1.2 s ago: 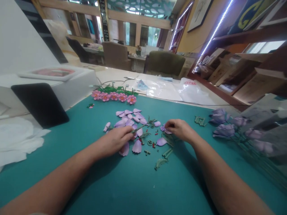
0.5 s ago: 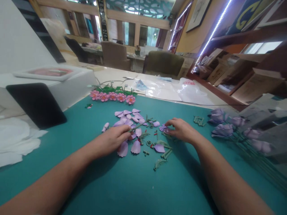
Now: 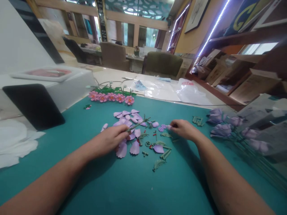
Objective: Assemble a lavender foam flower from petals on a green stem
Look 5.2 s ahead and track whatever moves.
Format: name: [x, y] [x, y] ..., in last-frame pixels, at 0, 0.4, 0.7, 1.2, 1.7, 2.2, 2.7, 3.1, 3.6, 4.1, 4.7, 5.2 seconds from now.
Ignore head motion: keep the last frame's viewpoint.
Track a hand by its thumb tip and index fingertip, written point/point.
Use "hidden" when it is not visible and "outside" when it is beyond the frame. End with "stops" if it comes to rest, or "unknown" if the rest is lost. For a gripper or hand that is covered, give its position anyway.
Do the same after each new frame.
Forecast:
long green flower stem: [132, 128] [130, 127] [130, 126] [136, 135] [135, 134] [130, 131] [128, 126] [120, 116] [115, 112] [109, 109] [107, 107] [103, 106]
broad lavender petal: [158, 149] [158, 149] [158, 149] [157, 148] [162, 134] [166, 137] stops
scalloped lavender petal: [135, 148] [135, 148] [135, 148] [135, 148] [135, 148] [135, 148] [152, 134] hidden hidden hidden hidden hidden
left hand: [130, 133]/[130, 138] [130, 131]/[127, 136] [129, 131]/[128, 136] [136, 138]/[133, 147] [134, 137]/[132, 145] [129, 135]/[127, 141] [127, 131]/[124, 136] [120, 122]/[119, 126] [114, 118]/[114, 122] [109, 115]/[111, 118] [105, 113]/[107, 116] [102, 111]/[105, 114]
right hand: [170, 127]/[170, 129] [174, 124]/[170, 124] [171, 133]/[169, 132] [160, 149]/[159, 143] [165, 132]/[162, 130] [141, 150]/[135, 143] [155, 134]/[150, 131] [135, 139]/[131, 130] [135, 125]/[132, 122] [123, 129]/[116, 126] [143, 123]/[137, 123] [112, 131]/[112, 131]

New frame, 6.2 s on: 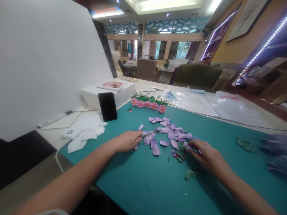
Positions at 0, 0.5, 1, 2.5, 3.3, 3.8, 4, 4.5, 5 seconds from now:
long green flower stem: [146, 134] [164, 136] [171, 128] [171, 130] stops
broad lavender petal: [200, 148] [200, 148] [200, 148] [200, 148] [201, 148] [208, 146] [205, 147] [199, 151] [199, 151]
left hand: [145, 140]/[140, 143] [163, 142]/[158, 144] [171, 134]/[167, 137] stops
right hand: [189, 148]/[188, 148] [188, 169]/[183, 169] [200, 155]/[194, 157] [200, 144]/[191, 145] [201, 143]/[198, 142] [208, 144]/[203, 143] [217, 144]/[209, 144] [214, 147]/[209, 147] [213, 149]/[209, 149]

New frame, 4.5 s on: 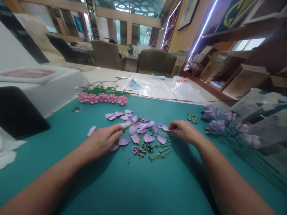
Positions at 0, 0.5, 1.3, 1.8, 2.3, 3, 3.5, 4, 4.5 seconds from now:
long green flower stem: [126, 128] [125, 130] [135, 136] [135, 139] [135, 141] [138, 138] [137, 137] stops
left hand: [124, 132]/[122, 140] [125, 132]/[124, 139] [134, 142]/[137, 142] [135, 145]/[137, 148] [134, 147]/[139, 148] [139, 145]/[138, 148] [140, 144]/[138, 146] [139, 143]/[137, 141] [133, 144]/[135, 142]
right hand: [172, 131]/[168, 132] [171, 133]/[168, 134] [139, 139]/[137, 142] [139, 141]/[136, 144] [141, 141]/[138, 144] [141, 140]/[139, 144] [140, 139]/[139, 143] [139, 138]/[140, 143] [137, 141]/[140, 144]

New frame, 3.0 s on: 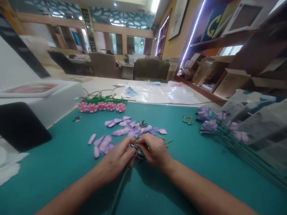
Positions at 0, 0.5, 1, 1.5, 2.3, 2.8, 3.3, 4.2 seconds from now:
left hand: [136, 148]/[137, 151] [137, 147]/[137, 149] [137, 146]/[136, 145] [132, 148]/[133, 146] [129, 153]/[132, 151] [130, 154]/[135, 153] [132, 149]/[136, 147] [132, 150]/[134, 147]
right hand: [139, 144]/[137, 147] [138, 142]/[137, 146] [137, 142]/[138, 146] [135, 145]/[138, 147] [133, 145]/[138, 147] [131, 144]/[137, 148] [131, 142]/[136, 146] [134, 144]/[137, 148]

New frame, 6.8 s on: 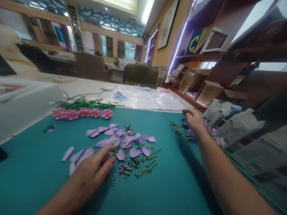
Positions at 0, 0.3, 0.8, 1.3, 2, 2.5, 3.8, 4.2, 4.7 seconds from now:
long green flower stem: [118, 148] [117, 148] [118, 152] [120, 152] [109, 145] [110, 144] [115, 148] [110, 147] [114, 152]
small green connector piece: [183, 112] [159, 125] [120, 155] [125, 152] [144, 145] hidden hidden hidden hidden
left hand: [115, 155]/[117, 151] [114, 156]/[117, 154] [116, 161]/[119, 158] [118, 161]/[121, 156] [111, 150]/[113, 148] [112, 150]/[112, 147] [114, 156]/[116, 150] [106, 155]/[112, 150] [109, 159]/[117, 152]
right hand: [185, 114]/[180, 112] [160, 126]/[157, 127] [116, 159]/[122, 158] [125, 152]/[130, 154] [146, 145]/[146, 150] [157, 146]/[152, 147] [141, 146]/[140, 147] [127, 154]/[126, 153] [116, 164]/[120, 159]

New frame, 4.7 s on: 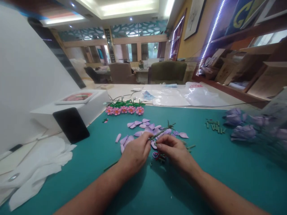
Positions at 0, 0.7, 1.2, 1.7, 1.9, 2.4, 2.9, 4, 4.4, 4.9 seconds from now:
long green flower stem: [152, 138] [157, 139] [157, 139] [158, 140] [158, 140] [158, 139] [148, 129] [153, 133] [154, 136] [155, 137]
left hand: [149, 142]/[154, 138] [152, 144]/[157, 139] [157, 145]/[157, 140] [157, 145]/[158, 140] [157, 146]/[158, 140] [156, 143]/[158, 140] [147, 133]/[147, 140] [150, 137]/[152, 141] [152, 139]/[154, 142] [154, 141]/[157, 143]
right hand: [156, 145]/[158, 144] [157, 144]/[161, 143] [158, 144]/[161, 143] [158, 144]/[159, 140] [158, 144]/[159, 140] [160, 142]/[160, 142] [171, 138]/[170, 139] [165, 152]/[166, 151] [158, 146]/[160, 143] [158, 144]/[159, 140]

